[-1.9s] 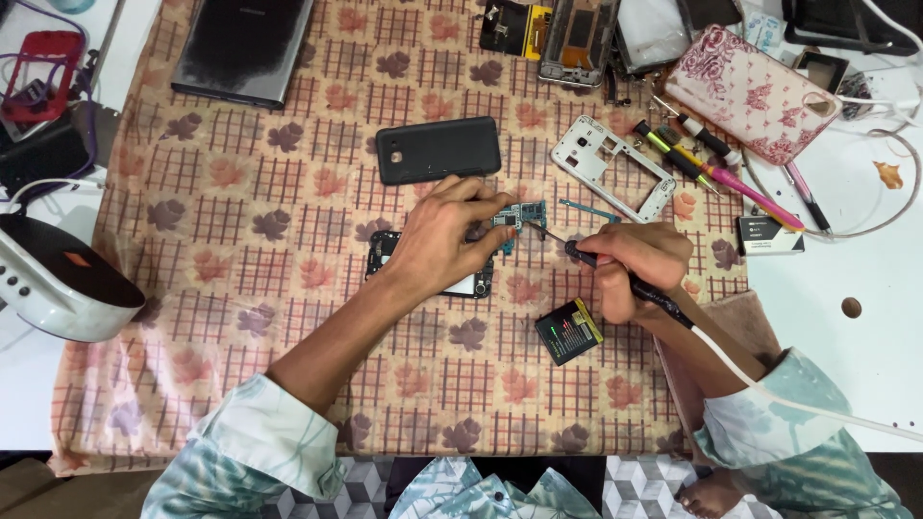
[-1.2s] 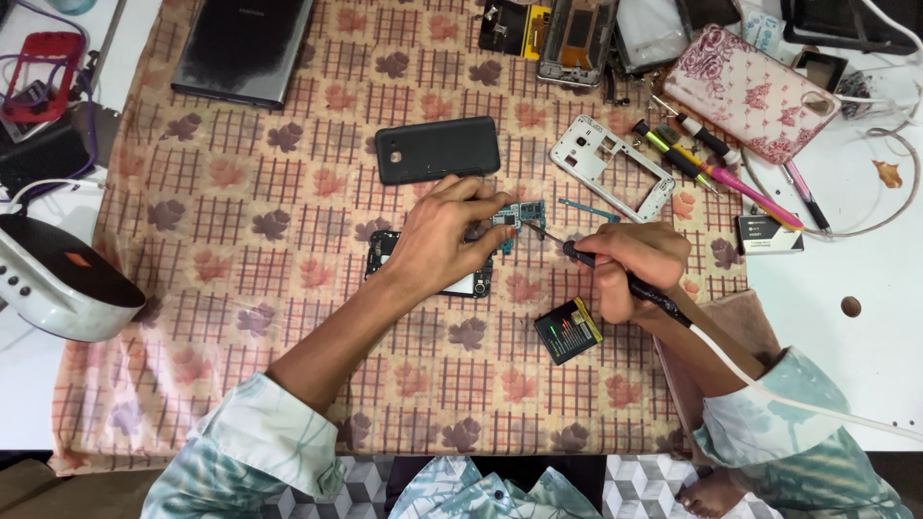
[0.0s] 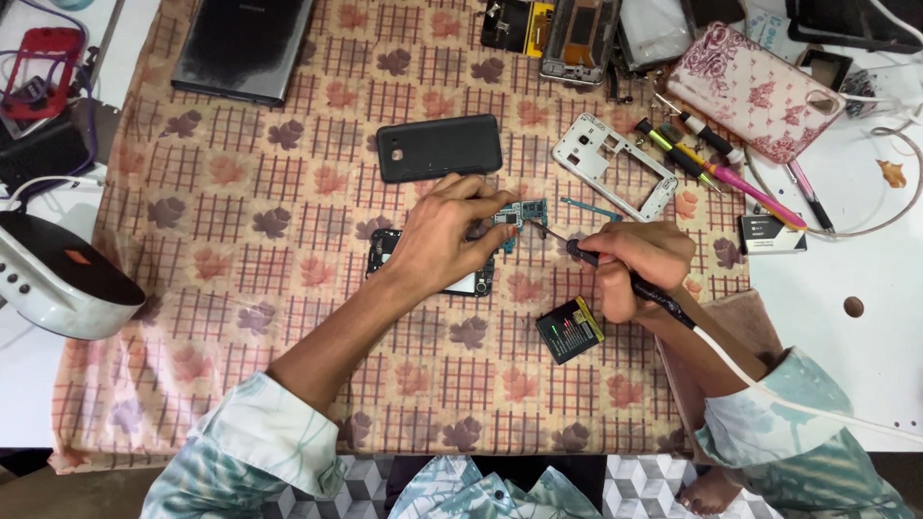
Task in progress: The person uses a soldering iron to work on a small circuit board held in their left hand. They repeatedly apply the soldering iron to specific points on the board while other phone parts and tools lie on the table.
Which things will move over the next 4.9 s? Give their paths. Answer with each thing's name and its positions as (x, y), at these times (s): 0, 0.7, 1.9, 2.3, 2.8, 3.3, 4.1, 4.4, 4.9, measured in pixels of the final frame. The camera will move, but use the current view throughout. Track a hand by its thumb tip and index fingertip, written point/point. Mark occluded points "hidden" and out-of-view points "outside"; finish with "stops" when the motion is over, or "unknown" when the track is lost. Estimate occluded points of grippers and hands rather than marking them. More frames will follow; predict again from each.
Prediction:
right hand: (608, 256)/(592, 241) (611, 254)/(591, 240) (612, 253)/(593, 241) (614, 253)/(593, 240) (613, 253)/(594, 239) (614, 252)/(595, 240) (618, 249)/(599, 238) (622, 253)/(602, 240) (627, 248)/(605, 237)

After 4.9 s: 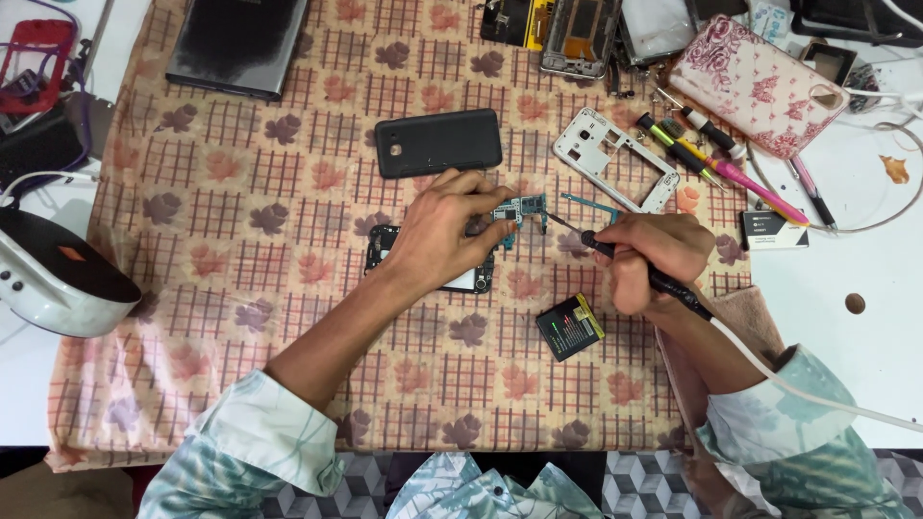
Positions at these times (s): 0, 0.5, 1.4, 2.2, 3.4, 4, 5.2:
right hand: (629, 244)/(606, 233) (629, 238)/(607, 224) (632, 237)/(609, 226) (633, 240)/(611, 229) (807, 107)/(807, 86) (761, 153)/(765, 125) (702, 157)/(708, 135)

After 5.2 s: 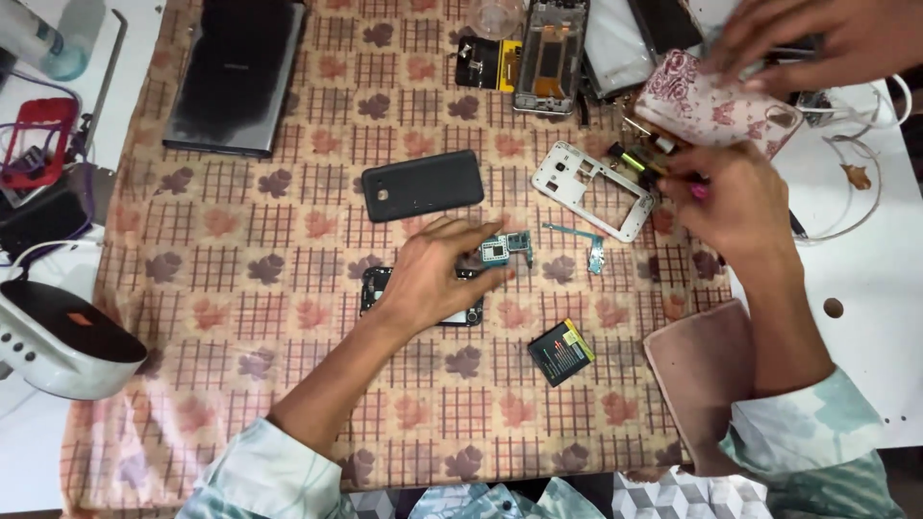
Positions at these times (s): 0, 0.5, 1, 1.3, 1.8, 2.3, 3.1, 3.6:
black and green precision screwdriver: (646, 169) (624, 200) (579, 281) (572, 281) (566, 291) (561, 294) (573, 281) (582, 261)
left hand: (502, 278)/(497, 224) (499, 279)/(496, 238) (502, 282)/(498, 236) (501, 281)/(497, 235) (501, 282)/(496, 238) (498, 283)/(495, 242) (498, 267)/(498, 240) (498, 260)/(488, 252)
right hand: (669, 183)/(672, 161) (618, 220)/(612, 200) (566, 283)/(547, 271) (560, 285)/(542, 272) (556, 290)/(539, 271) (551, 290)/(524, 279) (549, 275)/(537, 255) (548, 260)/(539, 239)

